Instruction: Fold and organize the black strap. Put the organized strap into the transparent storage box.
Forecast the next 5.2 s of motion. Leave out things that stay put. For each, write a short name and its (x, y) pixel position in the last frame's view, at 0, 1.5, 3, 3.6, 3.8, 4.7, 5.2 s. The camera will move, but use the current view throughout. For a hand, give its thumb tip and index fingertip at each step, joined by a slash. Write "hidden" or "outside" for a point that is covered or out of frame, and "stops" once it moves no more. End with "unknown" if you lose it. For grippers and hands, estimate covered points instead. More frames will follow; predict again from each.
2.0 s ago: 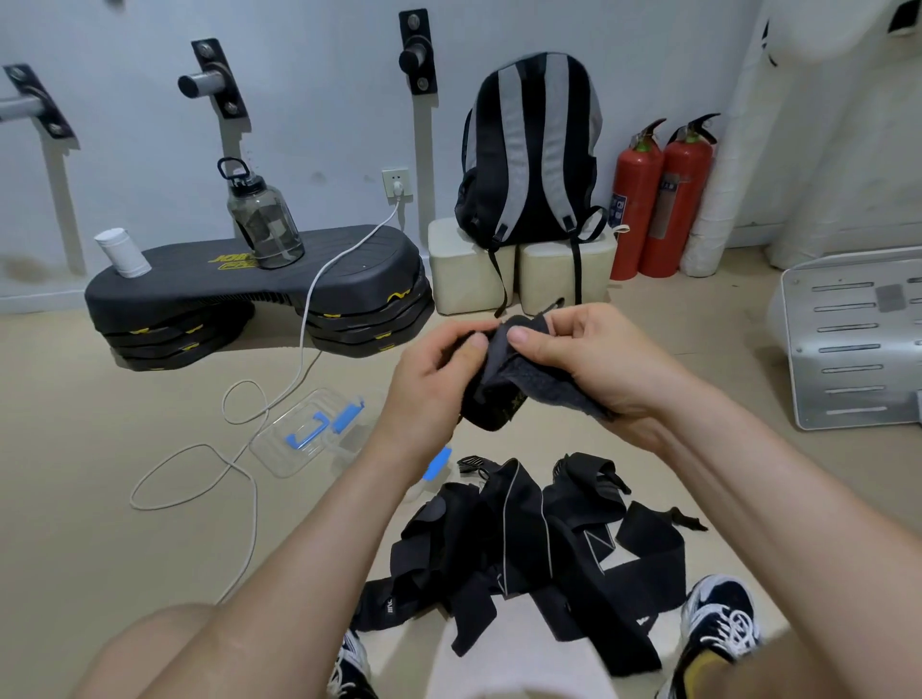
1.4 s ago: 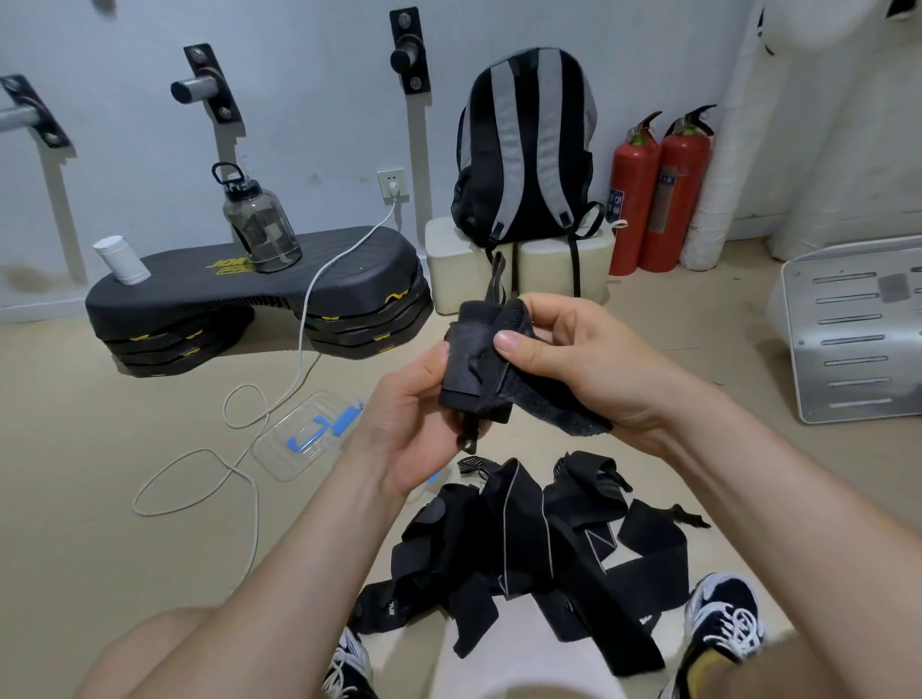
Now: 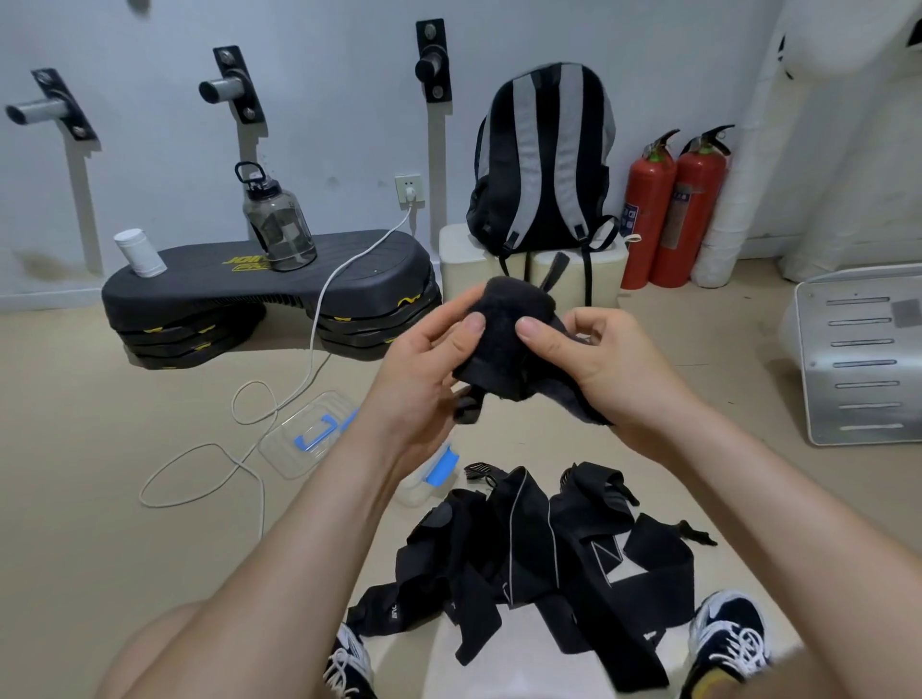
black strap with yellow logo: (511, 343) (513, 345) (486, 338) (422, 410) (420, 460) (376, 525) (372, 533)
left hand: (486, 324)/(496, 292) (500, 377)/(491, 311) (480, 322)/(493, 329) (404, 362)/(423, 363) (419, 429)/(407, 438) (376, 530)/(366, 506) (489, 563)/(490, 541)
right hand: (516, 321)/(553, 356) (491, 346)/(483, 359) (467, 382)/(469, 320) (411, 409)/(407, 399) (422, 463)/(427, 443) (512, 562)/(556, 520) (541, 564)/(552, 565)

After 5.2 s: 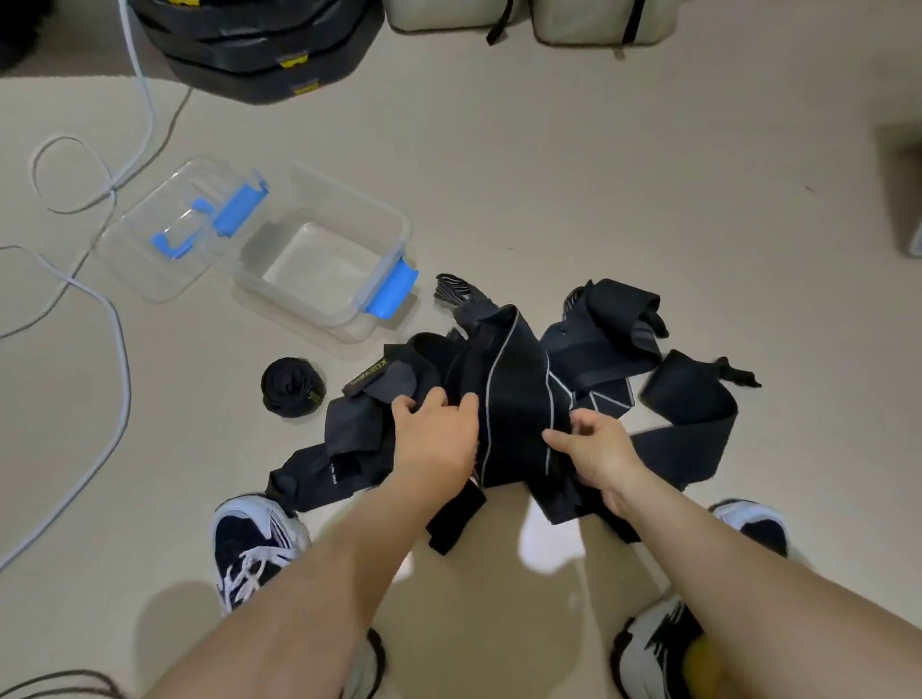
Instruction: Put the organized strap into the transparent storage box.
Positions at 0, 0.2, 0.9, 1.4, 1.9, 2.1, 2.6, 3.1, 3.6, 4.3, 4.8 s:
black wrap with grey edging: (516, 401) (525, 395) (617, 265) (696, 486) (609, 609) (631, 565) (636, 575) (696, 564) (921, 593) (718, 279) outside
black wrap with grey edging: (602, 346) (602, 346) (602, 346) (602, 346) (602, 346) (602, 346) (616, 363) (886, 100) (774, 208) outside (545, 58)
plain black strap: (691, 411) (691, 411) (691, 411) (691, 411) (691, 411) (691, 411) (691, 411) hidden hidden (630, 450) (722, 502)
left hand: (468, 432)/(468, 400) (479, 389)/(496, 386) unknown
right hand: (541, 431)/(558, 434) (566, 376)/(559, 369) (627, 595)/(688, 494) unknown

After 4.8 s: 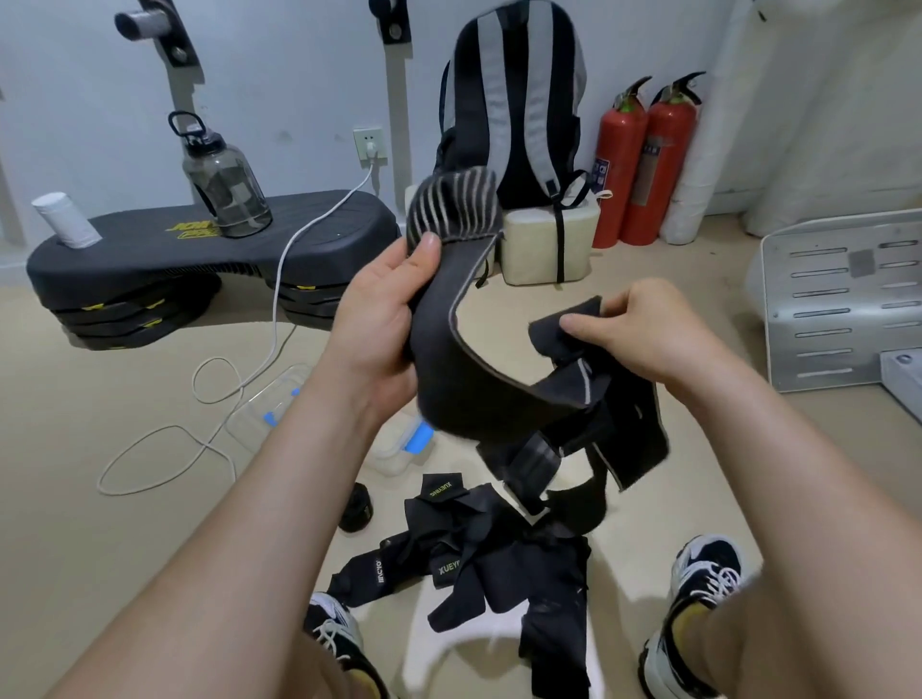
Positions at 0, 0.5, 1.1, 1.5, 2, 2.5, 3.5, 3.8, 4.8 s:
black wrap with grey edging: (622, 411) (584, 403) (555, 366) (583, 430) (534, 415) (553, 415) (542, 457) (550, 354) (511, 314)
black wrap with grey edging: (461, 353) (490, 394) (474, 452) (445, 427) (382, 464) (421, 437) (468, 406) (442, 384) (434, 423)
plain black strap: (565, 490) (567, 487) (571, 483) (531, 474) hidden hidden hidden (526, 455) (526, 455)
left hand: (433, 241)/(455, 249) (450, 352)/(492, 335) (504, 426)/(476, 425) (477, 371)/(464, 380) (449, 323)/(400, 391) (465, 298)/(453, 372) (465, 265)/(439, 321) (419, 241)/(426, 297) (463, 279)/(487, 305)
right hand: (549, 318)/(599, 352) (588, 270)/(577, 283) (562, 293)/(561, 325) (555, 337)/(575, 358) (533, 353)/(489, 341) (505, 329)/(559, 352) (480, 360)/(497, 380) (539, 334)/(541, 341) (506, 333)/(466, 275)

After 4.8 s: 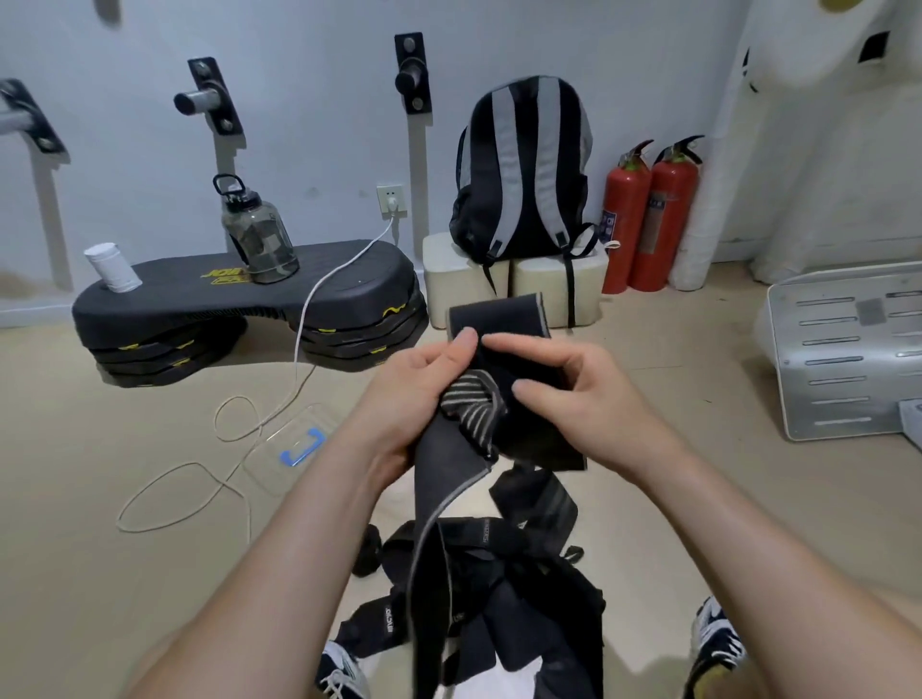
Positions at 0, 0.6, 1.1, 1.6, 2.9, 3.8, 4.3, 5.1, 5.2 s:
black wrap with grey edging: (521, 368) (545, 457) (540, 426) (537, 505) (589, 472) (554, 460) (530, 458) (601, 442) (607, 440)
black wrap with grey edging: (449, 468) (448, 526) (456, 463) (491, 468) (537, 434) (527, 431) (461, 345) (494, 376) (486, 378)
left hand: (478, 337)/(499, 359) (527, 415)/(525, 444) (482, 349)/(495, 348) (460, 333)/(456, 308) (526, 427)/(520, 407) (530, 421)/(539, 362) (481, 358)/(493, 350) (456, 324)/(481, 322) (448, 323)/(464, 314)
right hand: (517, 385)/(481, 332) (559, 329)/(572, 280) (559, 368)/(554, 311) (500, 372)/(481, 378) (549, 391)/(537, 389) (532, 379)/(519, 380) (498, 422)/(494, 338) (596, 316)/(588, 297) (601, 321)/(586, 314)

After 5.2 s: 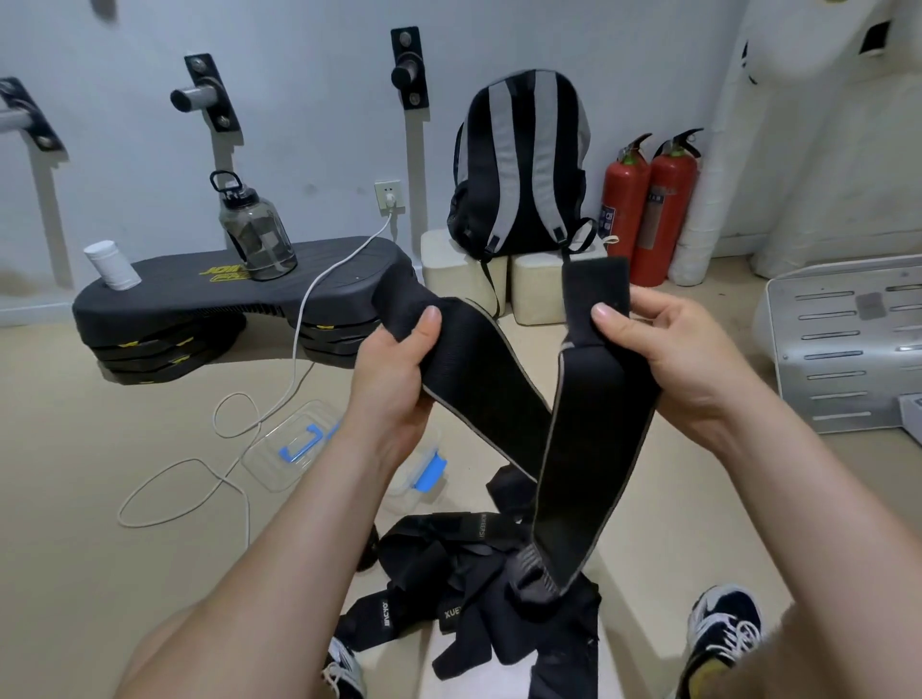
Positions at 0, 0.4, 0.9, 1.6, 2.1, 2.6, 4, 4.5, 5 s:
black wrap with grey edging: (594, 432) (596, 424) (591, 413) (589, 387) (530, 496) (510, 484) (494, 471) (483, 480) (480, 461)
black wrap with grey edging: (475, 372) (414, 413) (521, 483) (445, 446) (458, 348) (467, 334) (467, 317) (446, 327) (448, 317)
left hand: (436, 316)/(453, 307) (423, 290)/(462, 336) (534, 369)/(555, 413) (408, 275)/(415, 333) (428, 299)/(462, 323) (443, 308)/(478, 322) (466, 324)/(475, 328) (426, 305)/(443, 308) (423, 285)/(451, 288)
right hand: (589, 313)/(573, 306) (592, 294)/(584, 329) (580, 281)/(553, 306) (662, 250)/(654, 249) (484, 375)/(477, 381) (479, 364)/(482, 374) (475, 355)/(479, 383) (457, 380)/(448, 404) (476, 368)/(466, 376)

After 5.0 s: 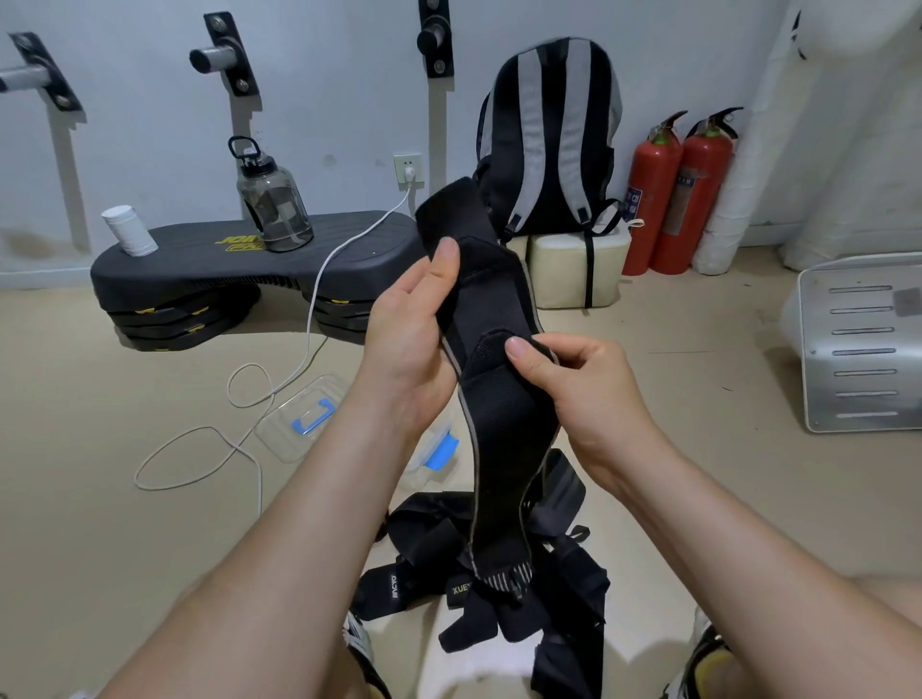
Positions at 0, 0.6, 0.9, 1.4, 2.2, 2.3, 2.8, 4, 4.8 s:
black wrap with grey edging: (507, 440) (495, 431) (483, 407) (525, 480) (530, 415) (538, 401) (587, 407) (575, 504) (531, 399)
black wrap with grey edging: (480, 288) (470, 263) (455, 265) (506, 464) (513, 392) (531, 393) (582, 392) (579, 511) (532, 385)
left hand: (456, 253)/(484, 259) (450, 244)/(467, 260) (425, 244)/(437, 266) (435, 274)/(437, 296) (481, 322)/(495, 305) (527, 363)/(538, 342) (536, 381)/(583, 343) (579, 444)/(566, 428) (514, 323)/(523, 353)
right hand: (506, 343)/(496, 351) (480, 366)/(485, 387) (456, 388)/(448, 365) (516, 350)/(508, 345) (529, 360)/(515, 342) (540, 348)/(528, 337) (569, 335)/(559, 334) (563, 474)/(570, 467) (522, 347)/(512, 378)

